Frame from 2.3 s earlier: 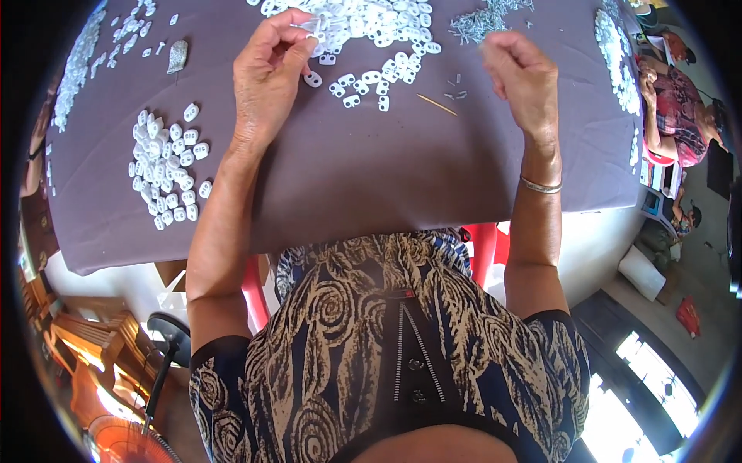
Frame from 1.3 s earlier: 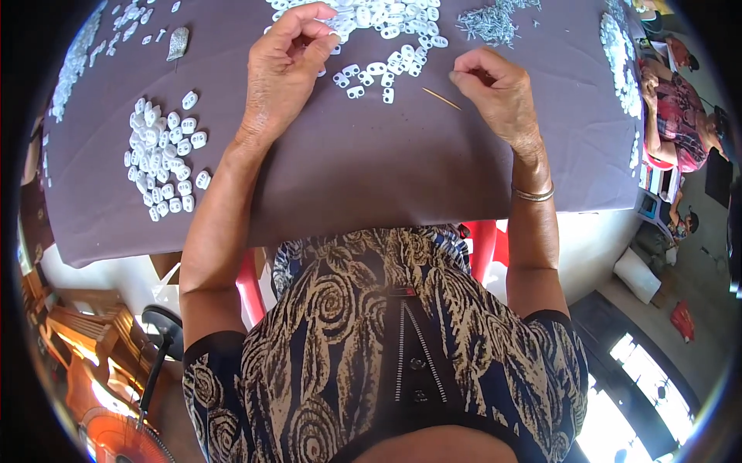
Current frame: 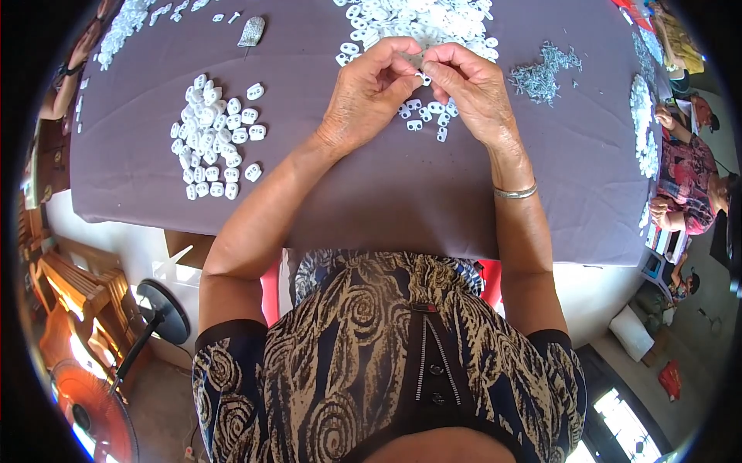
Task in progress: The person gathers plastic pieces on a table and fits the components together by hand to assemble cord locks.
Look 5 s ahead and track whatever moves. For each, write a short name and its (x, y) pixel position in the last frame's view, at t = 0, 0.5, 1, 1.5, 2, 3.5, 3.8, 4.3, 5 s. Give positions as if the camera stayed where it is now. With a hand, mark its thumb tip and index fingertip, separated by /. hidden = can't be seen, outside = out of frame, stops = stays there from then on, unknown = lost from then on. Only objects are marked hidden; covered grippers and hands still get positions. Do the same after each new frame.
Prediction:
white plastic cord lock plunger: (424, 79) (422, 78) (400, 56) (376, 34) (388, 48) (386, 45) (386, 46) (391, 52) (414, 80)
white oval cord lock shell: (383, 95) (383, 95) (383, 95) (383, 95) (383, 95) (392, 93) (393, 95) (403, 89) (429, 63)
left hand: (415, 79)/(420, 54) (414, 81)/(417, 52) (408, 72)/(408, 48) (369, 38)/(365, 14) (382, 52)/(378, 26) (379, 48)/(375, 25) (379, 48)/(375, 25) (386, 54)/(383, 29) (408, 79)/(412, 48)
right hand: (427, 63)/(422, 66) (425, 66)/(420, 67) (415, 65)/(415, 66) (403, 80)/(403, 76) (407, 88)/(411, 86) (400, 100)/(390, 85) (403, 100)/(393, 87) (410, 90)/(409, 81) (436, 66)/(432, 61)

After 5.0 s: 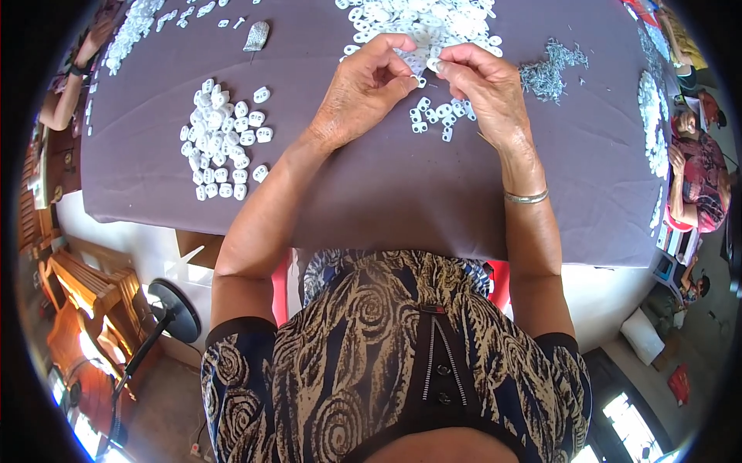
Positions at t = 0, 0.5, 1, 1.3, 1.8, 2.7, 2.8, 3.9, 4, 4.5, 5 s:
white oval cord lock shell: (434, 65) (427, 72) (427, 71) (424, 73) (419, 78) (423, 81) (423, 81) (421, 83) (418, 83) (383, 68) (226, 109)
right hand: (441, 67)/(437, 62) (435, 73)/(434, 69) (435, 73)/(431, 68) (435, 74)/(430, 69) (428, 80)/(424, 74) (417, 95)/(415, 66) (417, 93)/(416, 66) (409, 90)/(418, 75) (407, 88)/(416, 76) (410, 90)/(420, 60) (429, 65)/(433, 57)

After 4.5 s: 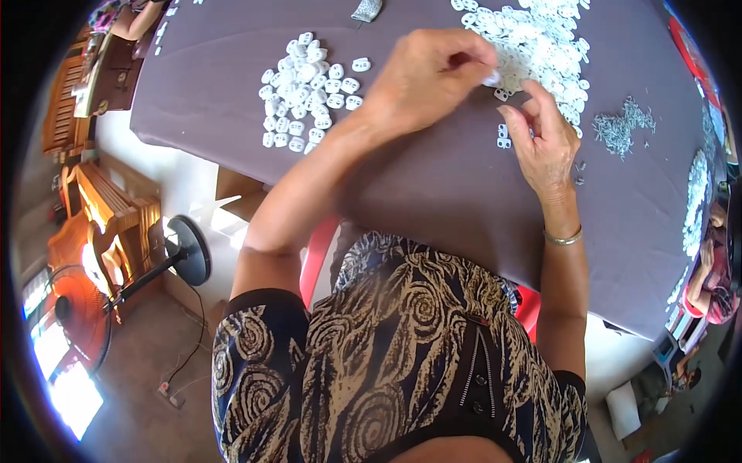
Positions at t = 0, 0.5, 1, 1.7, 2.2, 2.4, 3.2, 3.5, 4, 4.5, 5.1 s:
white oval cord lock shell: (492, 78) (321, 63) hidden hidden hidden hidden hidden hidden hidden hidden hidden
white plastic cord lock plunger: hidden (453, 57) (455, 56) (505, 92) (522, 94) (524, 95) (521, 92) (519, 93) (520, 90) (520, 96) (489, 49)
left hand: (486, 68)/(490, 61) (353, 54)/(353, 36) (447, 62)/(448, 54) (505, 84)/(503, 81) (514, 92)/(525, 79) (514, 92)/(526, 77) (512, 96)/(521, 73) (514, 96)/(518, 69) (516, 92)/(513, 64) (514, 98)/(519, 73) (480, 51)/(483, 32)
right hand: (505, 106)/(523, 81) (526, 88)/(532, 82) (525, 89)/(529, 85) (515, 92)/(517, 86) (528, 93)/(526, 91) (532, 93)/(526, 92) (523, 92)/(531, 92) (526, 94)/(529, 93) (527, 96)/(524, 94) (528, 105)/(525, 103) (523, 98)/(525, 94)

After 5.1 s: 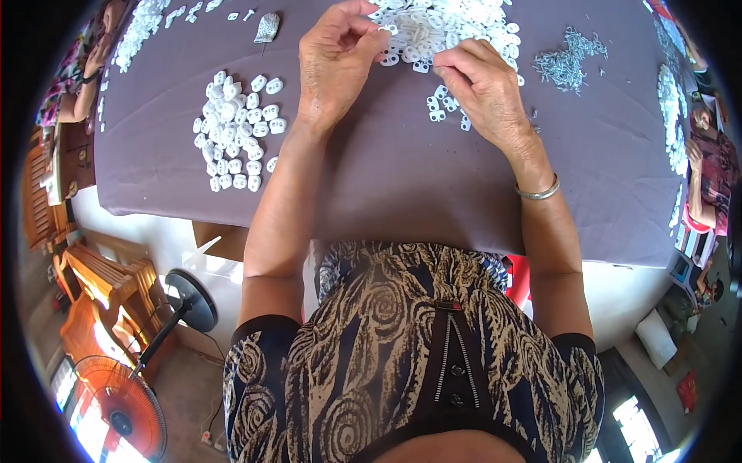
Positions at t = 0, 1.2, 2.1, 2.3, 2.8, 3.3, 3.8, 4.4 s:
white plastic cord lock plunger: (390, 29) (439, 70) (445, 76) (446, 74) (444, 73) (438, 70) (428, 61) (434, 63)
left hand: (383, 34)/(379, 13) (432, 72)/(434, 46) (438, 75)/(431, 45) (437, 73)/(428, 43) (435, 75)/(422, 44) (439, 69)/(437, 71) (423, 61)/(420, 70) (429, 66)/(415, 34)
right hand: (444, 65)/(445, 60) (463, 55)/(454, 47) (449, 62)/(441, 52) (451, 62)/(444, 51) (450, 63)/(442, 54) (473, 51)/(466, 46) (469, 94)/(468, 86) (469, 91)/(468, 84)

